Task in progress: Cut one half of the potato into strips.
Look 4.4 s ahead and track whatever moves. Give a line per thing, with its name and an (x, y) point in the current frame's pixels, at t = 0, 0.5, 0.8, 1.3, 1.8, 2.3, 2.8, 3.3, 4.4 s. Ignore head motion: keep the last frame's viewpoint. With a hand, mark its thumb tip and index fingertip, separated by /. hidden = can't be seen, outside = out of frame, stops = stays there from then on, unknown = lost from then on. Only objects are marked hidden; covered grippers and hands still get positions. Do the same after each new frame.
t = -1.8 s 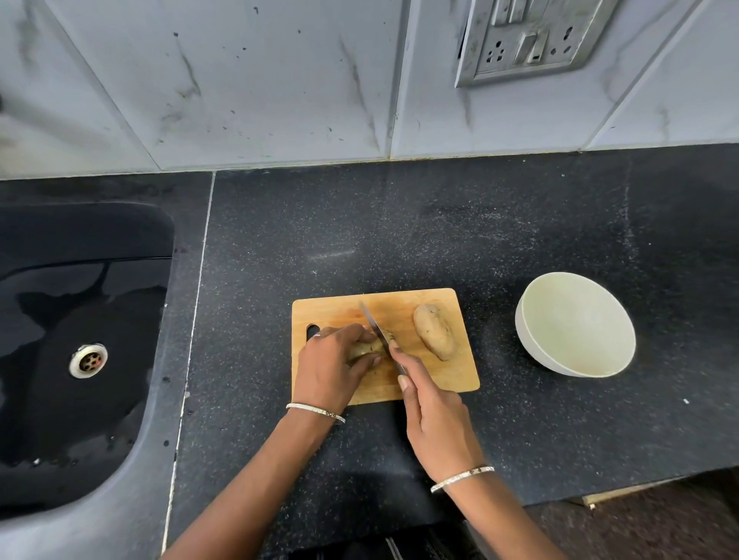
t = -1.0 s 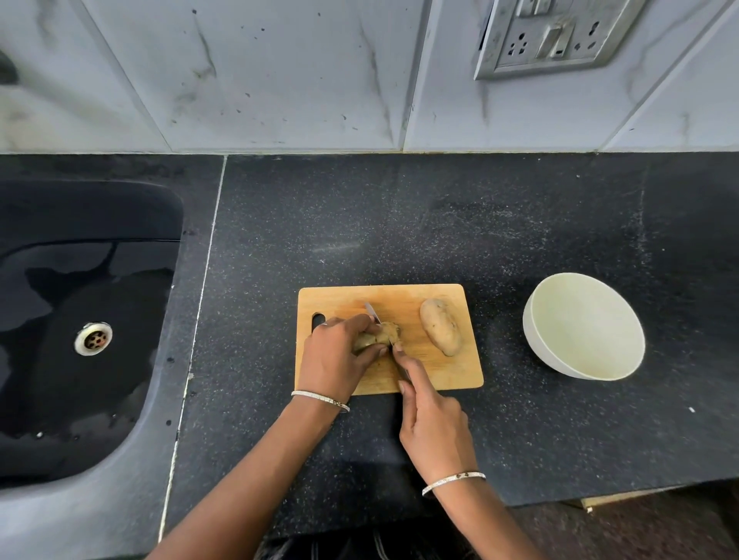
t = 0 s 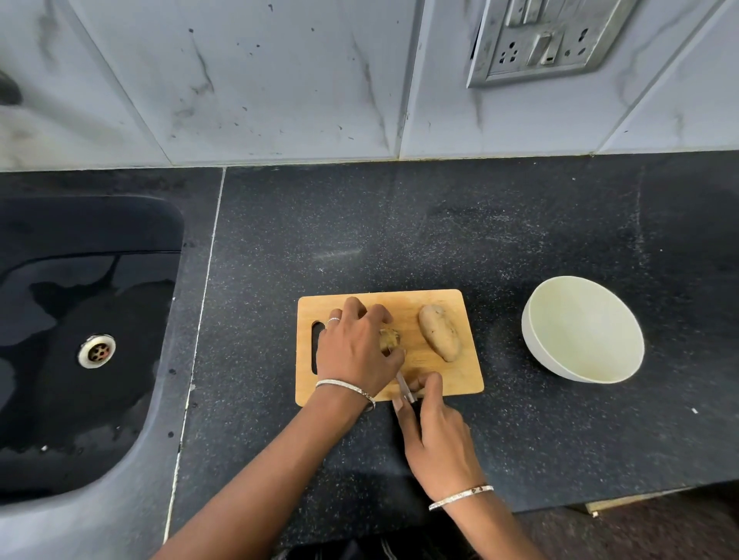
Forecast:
black-handled kitchen knife: (400, 376) (399, 377) (399, 377) (401, 379) (402, 382) (424, 420) (404, 375) (392, 361) (387, 362)
left hand: (401, 346)/(387, 318) (398, 345)/(389, 326) (397, 343)/(390, 326) (399, 343)/(389, 324) (384, 361)/(373, 326) (384, 362)/(372, 335) (378, 359)/(370, 338) stops
right hand: (397, 396)/(411, 394) (404, 404)/(412, 398) (405, 406)/(413, 400) (407, 412)/(415, 403) (408, 418)/(416, 409) (438, 471)/(445, 456) (417, 411)/(403, 369) (403, 403)/(399, 350) (399, 409)/(391, 354)

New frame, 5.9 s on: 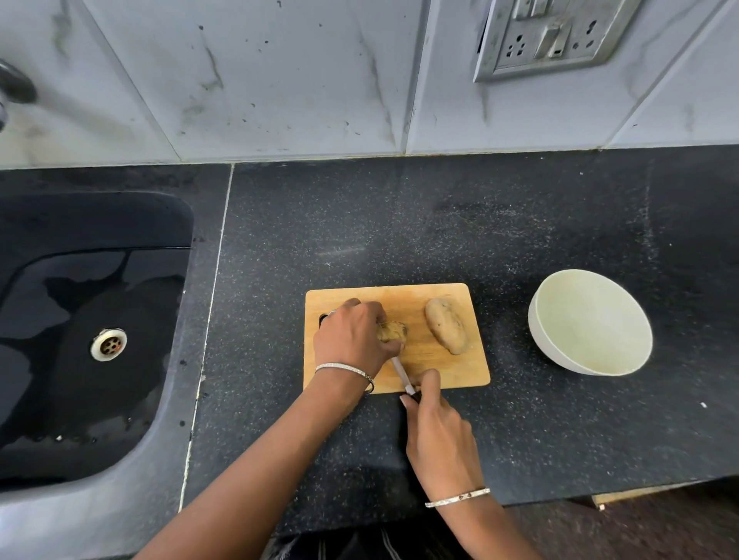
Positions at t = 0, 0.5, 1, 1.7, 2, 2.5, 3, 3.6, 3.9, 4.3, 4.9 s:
black-handled kitchen knife: (398, 367) (401, 370) (404, 376) (421, 409) (450, 416) (407, 373) (397, 362) (389, 355) (390, 359) stops
left hand: (402, 337)/(383, 317) (397, 334)/(381, 317) (393, 370)/(372, 314) (387, 350)/(374, 330) (382, 353)/(373, 333) (381, 355)/(371, 337) stops
right hand: (402, 395)/(414, 392) (403, 401)/(414, 395) (408, 409)/(418, 405) (424, 454)/(435, 448) (455, 468)/(459, 444) (419, 416)/(409, 366) (401, 397)/(395, 355) (391, 396)/(385, 353) (395, 403)/(392, 358) (397, 415)/(389, 363) (395, 401)/(392, 360)

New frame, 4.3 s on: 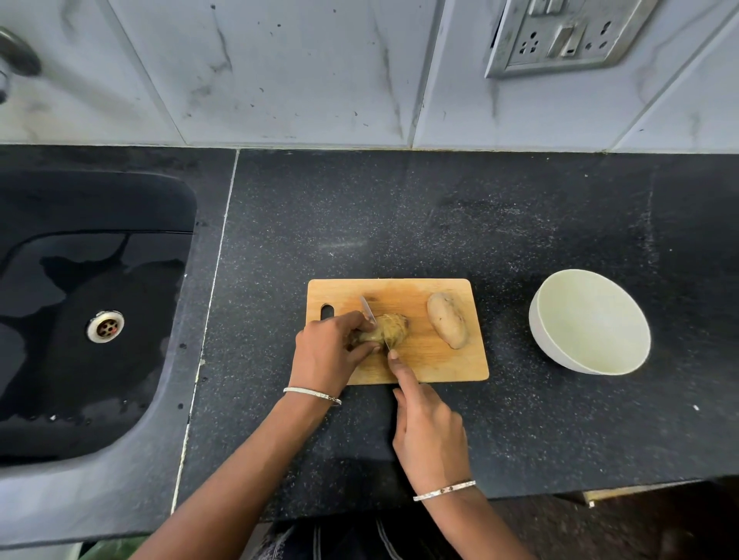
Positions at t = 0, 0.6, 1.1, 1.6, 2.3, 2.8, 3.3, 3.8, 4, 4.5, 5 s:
black-handled kitchen knife: (390, 352) (394, 352) (390, 352) (391, 352) (417, 398) (432, 379) (402, 366) (393, 354) stops
left hand: (379, 345)/(371, 330) (378, 344)/(371, 330) (378, 342)/(387, 326) (378, 343)/(386, 334) (379, 342)/(386, 334) (377, 348)/(370, 320) (379, 347)/(368, 329) (377, 344)/(366, 331) (374, 344)/(365, 331) (375, 342)/(367, 328) (378, 345)/(367, 320)
right hand: (396, 406)/(390, 354) (395, 391)/(394, 351) (394, 388)/(390, 351) (395, 390)/(392, 351) (425, 448)/(418, 399) (435, 424)/(430, 375) (406, 408)/(401, 359) (396, 395)/(392, 350) (393, 391)/(388, 350) stops

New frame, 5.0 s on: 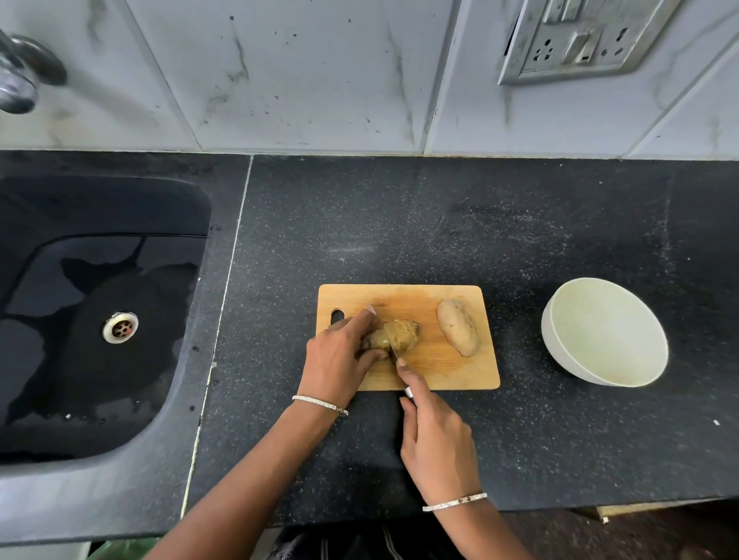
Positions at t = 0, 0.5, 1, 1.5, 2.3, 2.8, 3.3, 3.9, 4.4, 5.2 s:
black-handled kitchen knife: (397, 361) (401, 372) (403, 377) (405, 376) (398, 363) (397, 367) (392, 362) (394, 359) (393, 361) (395, 367)
left hand: (387, 351)/(377, 327) (401, 338)/(387, 322) (405, 341)/(389, 323) (383, 353)/(379, 318) (384, 354)/(374, 342) (382, 353)/(374, 342) (381, 354)/(373, 341) (380, 356)/(372, 342) (382, 349)/(387, 332) (393, 335)/(382, 321)
right hand: (399, 403)/(395, 359) (399, 400)/(413, 388) (403, 408)/(417, 400) (402, 410)/(418, 402) (399, 404)/(398, 356) (401, 417)/(398, 363) (393, 406)/(391, 357) stops

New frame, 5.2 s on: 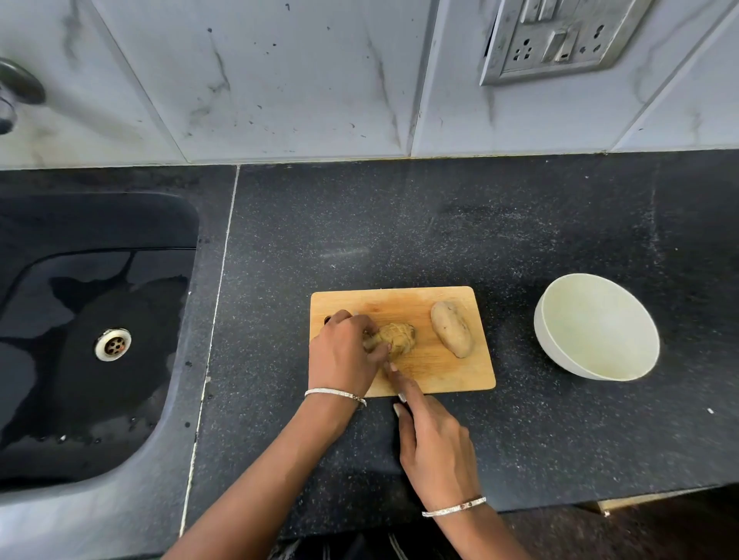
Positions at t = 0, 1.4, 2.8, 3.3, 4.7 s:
black-handled kitchen knife: (390, 372) (394, 380) (391, 376) (385, 370) (395, 398)
left hand: (387, 340)/(375, 326) (378, 357)/(376, 336) (373, 358)/(366, 343) (369, 355)/(365, 342) (367, 355)/(361, 342)
right hand: (394, 408)/(390, 362) (396, 420)/(395, 371) (398, 418)/(392, 369) (387, 411)/(382, 364) (397, 448)/(389, 396)

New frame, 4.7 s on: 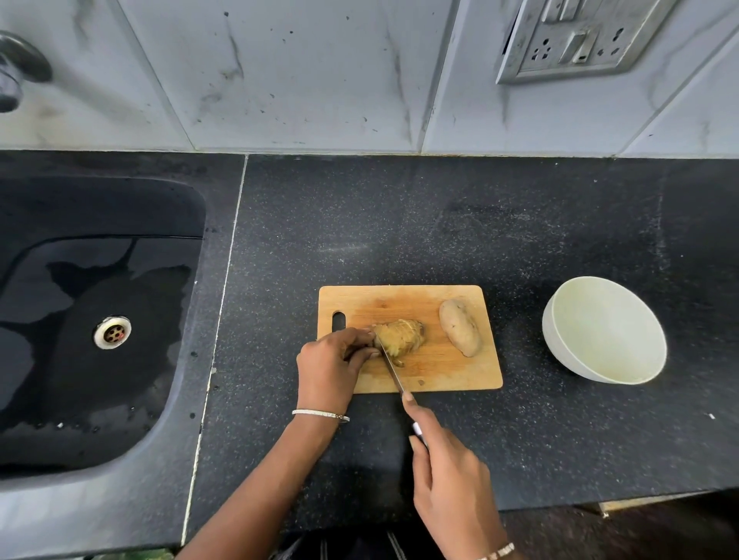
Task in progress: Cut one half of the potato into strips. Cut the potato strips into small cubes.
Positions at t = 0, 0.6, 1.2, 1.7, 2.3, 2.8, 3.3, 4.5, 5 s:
black-handled kitchen knife: (404, 395) (394, 374) (390, 371) (384, 361) (387, 367) (386, 366) (392, 370) (462, 379) (472, 390)
left hand: (375, 352)/(370, 338) (373, 354)/(367, 335) (371, 352)/(368, 342) (371, 352)/(368, 342) (373, 352)/(370, 342) (372, 352)/(368, 341) (364, 356)/(365, 335) (368, 357)/(425, 308) (368, 353)/(426, 323)
right hand: (405, 445)/(400, 393) (398, 418)/(391, 365) (391, 414)/(386, 365) (387, 404)/(378, 358) (391, 413)/(383, 363) (390, 414)/(385, 363) (397, 418)/(392, 366) (463, 422)/(463, 382) (476, 432)/(474, 396)

